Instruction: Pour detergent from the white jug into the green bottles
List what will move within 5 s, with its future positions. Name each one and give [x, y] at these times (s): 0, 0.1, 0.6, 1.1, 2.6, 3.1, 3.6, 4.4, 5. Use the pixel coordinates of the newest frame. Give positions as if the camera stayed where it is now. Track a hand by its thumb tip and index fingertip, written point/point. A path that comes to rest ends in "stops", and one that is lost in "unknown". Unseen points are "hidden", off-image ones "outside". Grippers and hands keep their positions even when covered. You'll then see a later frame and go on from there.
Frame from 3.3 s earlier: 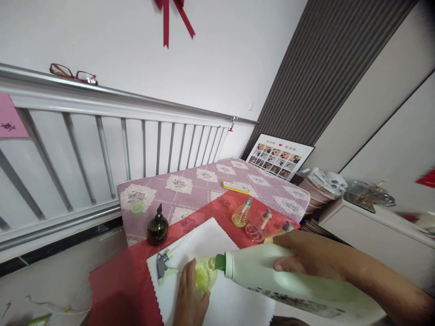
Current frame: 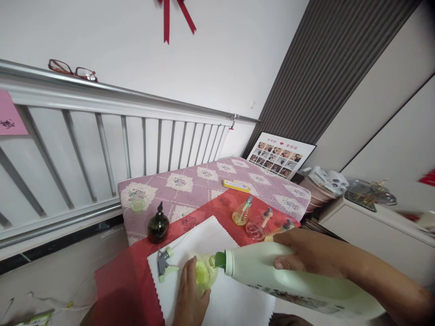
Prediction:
white detergent jug: [300, 282] [300, 282] [300, 281] [300, 281] [298, 281] [300, 282] [301, 283] [287, 281] [231, 230]
right hand: [276, 261]/[283, 260] [276, 261]/[283, 261] [276, 261]/[283, 261] [276, 260]/[284, 260] [275, 259]/[282, 260] [278, 263]/[283, 262] [278, 251]/[285, 244] [280, 262]/[282, 261] [237, 238]/[236, 233]

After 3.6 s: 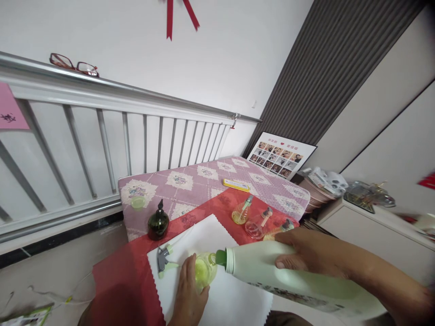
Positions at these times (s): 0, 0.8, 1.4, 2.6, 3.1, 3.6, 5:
white detergent jug: [300, 281] [287, 279] [229, 227] stops
light green translucent bottle: [205, 270] [204, 270] [202, 270] hidden hidden [211, 278] [212, 280]
gray and green trigger spray head: [163, 259] [163, 259] [163, 259] [163, 259] [163, 258] [244, 248] [235, 266]
right hand: [278, 250]/[285, 243] [281, 260]/[282, 259] [237, 236]/[236, 231] [183, 283]/[173, 272] [155, 256]/[156, 249] [240, 257]/[238, 239] [230, 275]/[224, 256]

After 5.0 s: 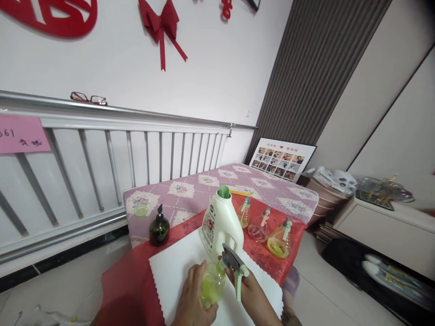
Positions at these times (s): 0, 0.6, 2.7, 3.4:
gray and green trigger spray head: [235, 265] [234, 270] [212, 265] [219, 267]
right hand: [225, 268]/[221, 252] [223, 274]/[219, 259] [216, 281]/[215, 255] [212, 278]/[209, 260]

